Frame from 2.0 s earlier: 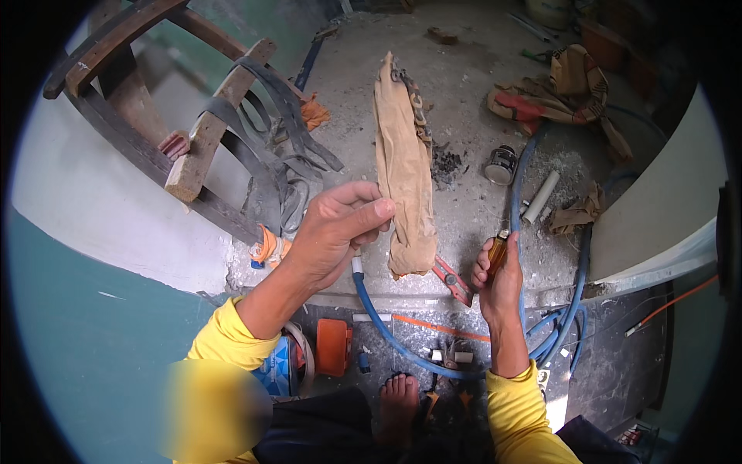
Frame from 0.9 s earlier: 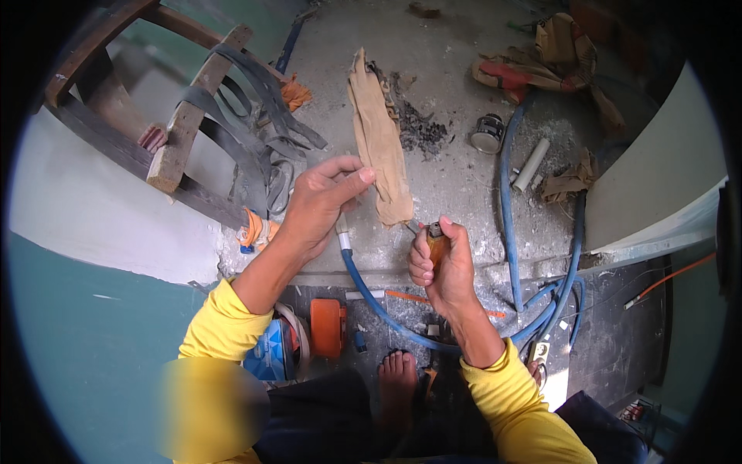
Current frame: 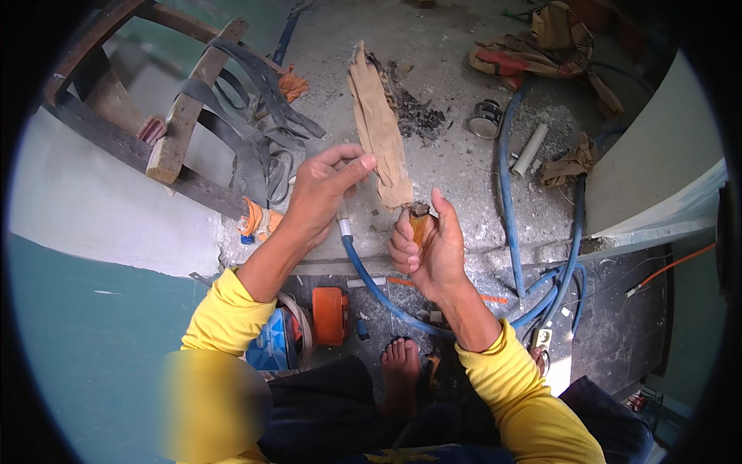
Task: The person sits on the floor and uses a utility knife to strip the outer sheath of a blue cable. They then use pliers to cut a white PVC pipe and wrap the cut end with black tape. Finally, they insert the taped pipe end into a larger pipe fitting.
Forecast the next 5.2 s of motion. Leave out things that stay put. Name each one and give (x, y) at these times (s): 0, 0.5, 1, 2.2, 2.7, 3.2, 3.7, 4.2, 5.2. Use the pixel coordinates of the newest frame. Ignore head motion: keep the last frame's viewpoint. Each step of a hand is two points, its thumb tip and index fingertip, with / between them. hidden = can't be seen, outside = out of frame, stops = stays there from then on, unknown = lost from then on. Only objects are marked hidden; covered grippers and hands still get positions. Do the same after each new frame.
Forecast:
brown paper strip: (378, 128) (382, 127) (383, 127) (385, 130) (379, 137) (391, 150) (392, 155) (381, 147) (381, 147)
yellow lighter: (419, 225) (416, 226) (415, 225) (421, 228) (436, 225) (547, 194) (545, 201) (544, 207) (544, 207)
blue hose with white pipe end: (383, 300) (383, 300) (383, 300) (383, 300) (383, 300) (383, 300) (383, 300) (370, 283) (357, 264)
left hand: (372, 161)/(372, 159) (375, 161)/(375, 159) (375, 160)/(373, 158) (376, 165)/(376, 162) (374, 167)/(371, 165) (369, 174)/(366, 168) (369, 165)/(365, 160) (352, 193)/(330, 193) (293, 146)/(299, 169)
right hand: (431, 198)/(418, 236) (429, 199)/(415, 239) (428, 202)/(414, 239) (430, 203)/(418, 241) (455, 198)/(428, 229) (541, 194)/(552, 183) (546, 199)/(555, 190) (372, 288)/(378, 269) (346, 257)/(348, 249)

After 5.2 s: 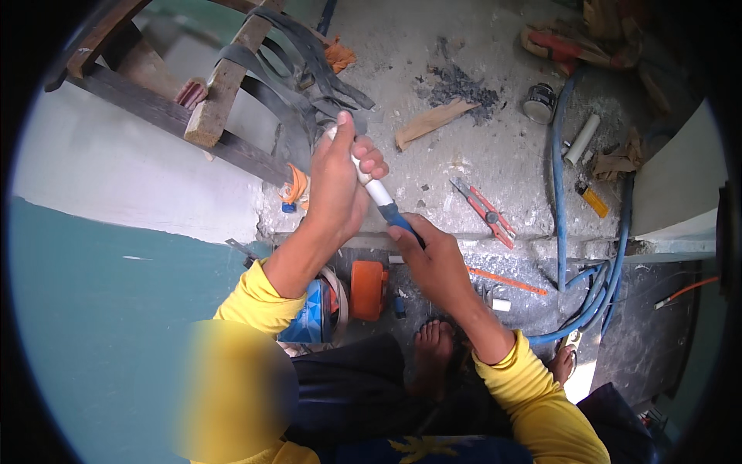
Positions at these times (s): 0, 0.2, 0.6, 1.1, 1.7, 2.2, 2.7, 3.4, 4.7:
blue hose with white pipe end: (412, 237) (416, 268) (417, 244) (454, 317) (437, 251) (440, 257) (431, 269) (427, 285) (414, 302)
left hand: (345, 112)/(350, 136) (359, 116)/(366, 137) (359, 112)/(371, 132) (368, 132)/(379, 148) (386, 134)/(397, 140) (395, 164)/(404, 154) (424, 193)/(431, 181) (413, 139)/(404, 120) (340, 64)/(340, 55)
right hand: (394, 230)/(396, 222) (396, 232)/(380, 240) (400, 232)/(407, 216) (398, 238)/(392, 248) (390, 236)/(404, 205) (395, 242)/(416, 204) (390, 255)/(401, 228) (397, 262)/(408, 238) (402, 300)/(409, 275)

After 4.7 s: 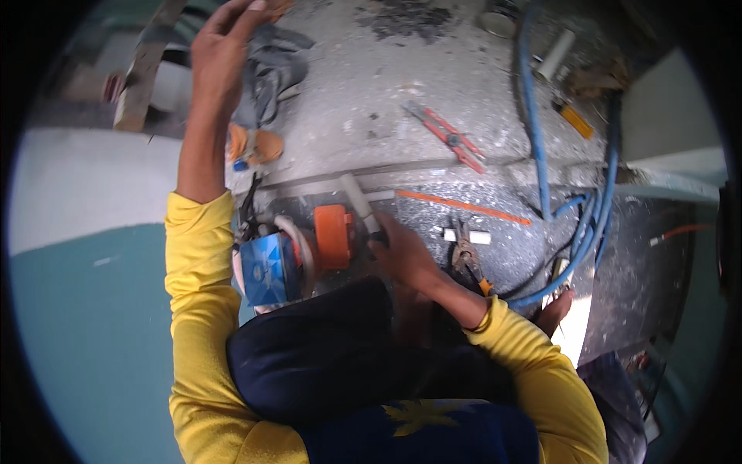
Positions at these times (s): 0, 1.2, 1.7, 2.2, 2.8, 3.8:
blue hose with white pipe end: (385, 244) (367, 246) stops
blue patterned box: (265, 269) (265, 269) (275, 265) (242, 291) (246, 287) (243, 295)
metal pincers: hidden (264, 227) (264, 227) (264, 227) (231, 234) (285, 253)
black electrical cord: hidden (236, 219) (236, 219) (236, 219) (229, 254) (323, 208)
left hand: (256, 6)/outside (227, 315)/(221, 311) (299, 293)/(255, 268) (232, 318)/(238, 308) (236, 304)/(235, 306) (294, 238)/(294, 236)
right hand: (371, 243)/(377, 215) (389, 213)/(389, 203) (366, 233)/(364, 216) (281, 231)/(266, 213) (240, 225)/(242, 211) (313, 280)/(325, 258)

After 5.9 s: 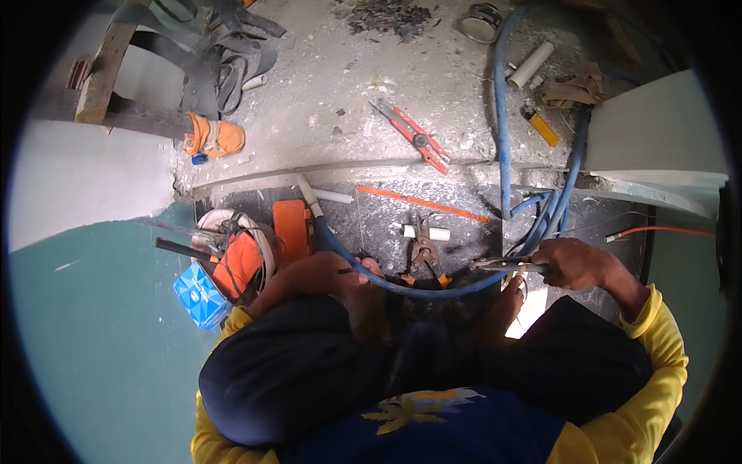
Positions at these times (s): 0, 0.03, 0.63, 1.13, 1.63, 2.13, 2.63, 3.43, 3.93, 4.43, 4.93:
blue hose with white pipe end: (362, 270) (362, 270) (362, 265) (360, 262) (360, 257) (379, 258) stops
metal pincers: (510, 266) (510, 266) (506, 259) (501, 257) (485, 257) (538, 307) (638, 411) hidden hidden hidden hidden
left hand: (359, 281)/(353, 276) (354, 281)/(346, 275) (332, 222)/(332, 219) (318, 235)/(323, 218) (316, 226)/(327, 220) (289, 357)/(310, 350) outside/(262, 448) unknown
right hand: (550, 276)/(538, 263) (549, 277)/(537, 264) (542, 279)/(537, 263) (541, 272)/(524, 258) (512, 285)/(510, 268) (542, 347)/(555, 339) outside unknown

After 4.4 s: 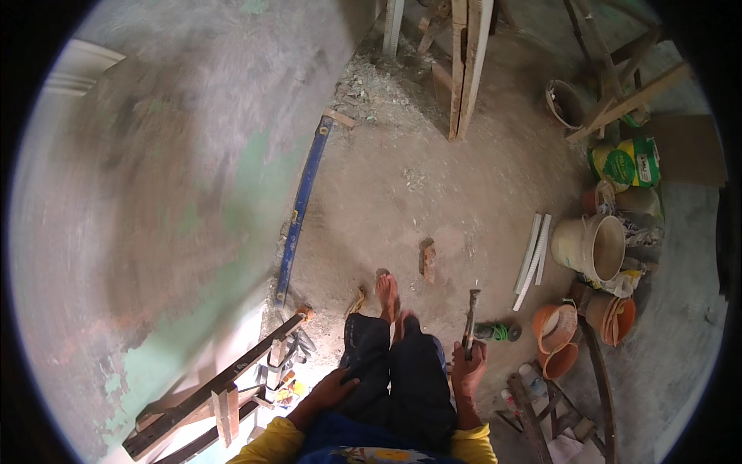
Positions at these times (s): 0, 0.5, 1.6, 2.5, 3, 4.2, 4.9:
metal pincers: (471, 322) (434, 204) (403, 132) (382, 133) (367, 243) (318, 435) outside
thin metal wire: hidden hidden (358, 166) (364, 197) (354, 259) (352, 443) outside
left hand: (359, 382)/(351, 370) (334, 175)/(339, 177) (319, 163)/(341, 167) (330, 199)/(343, 199) (323, 282)/(328, 270) (363, 446)/(356, 444) outside
right hand: (458, 347)/(464, 348) (415, 233)/(419, 229) (383, 153)/(388, 156) (380, 172)/(377, 174) (381, 253)/(390, 251) (336, 439)/(342, 438) outside

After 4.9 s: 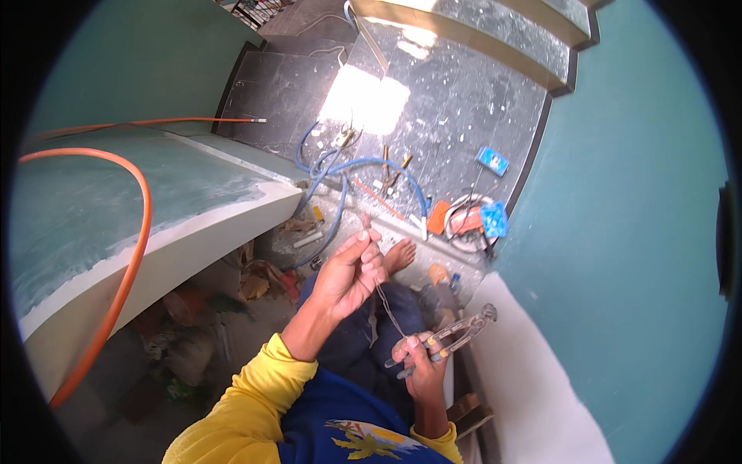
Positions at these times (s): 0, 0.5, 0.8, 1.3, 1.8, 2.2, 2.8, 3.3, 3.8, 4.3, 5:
blue hose with white pipe end: (400, 169) (400, 169) (400, 169) (400, 169) (400, 169) (400, 169) (410, 175) (419, 183) (390, 161) stops
metal pincers: (452, 336) (478, 141) (415, 43) (367, 53) (388, 122) stops
thin metal wire: (387, 307) (412, 119) (364, 64) (320, 139) (373, 140) (369, 136) (361, 148) (378, 159) (367, 173) (369, 169) (353, 171)
left hand: (364, 232)/(375, 235) (364, 63)/(374, 64) (323, 56)/(327, 52) (305, 149)/(310, 149) (375, 146)/(377, 146) (366, 142)/(367, 141) (413, 204)/(421, 211) (422, 212)/(423, 219) (374, 183)/(368, 193) (372, 180)/(367, 187) (379, 193)/(364, 182)
right hand: (411, 339)/(408, 343) (437, 181)/(436, 183) (396, 68)/(397, 71) (377, 50)/(376, 48) (394, 109)/(382, 115) (375, 129)/(371, 137) (353, 146)/(361, 150) (370, 158)/(375, 161) (364, 165)/(364, 166) (376, 149)/(372, 159) (324, 154)/(331, 168)

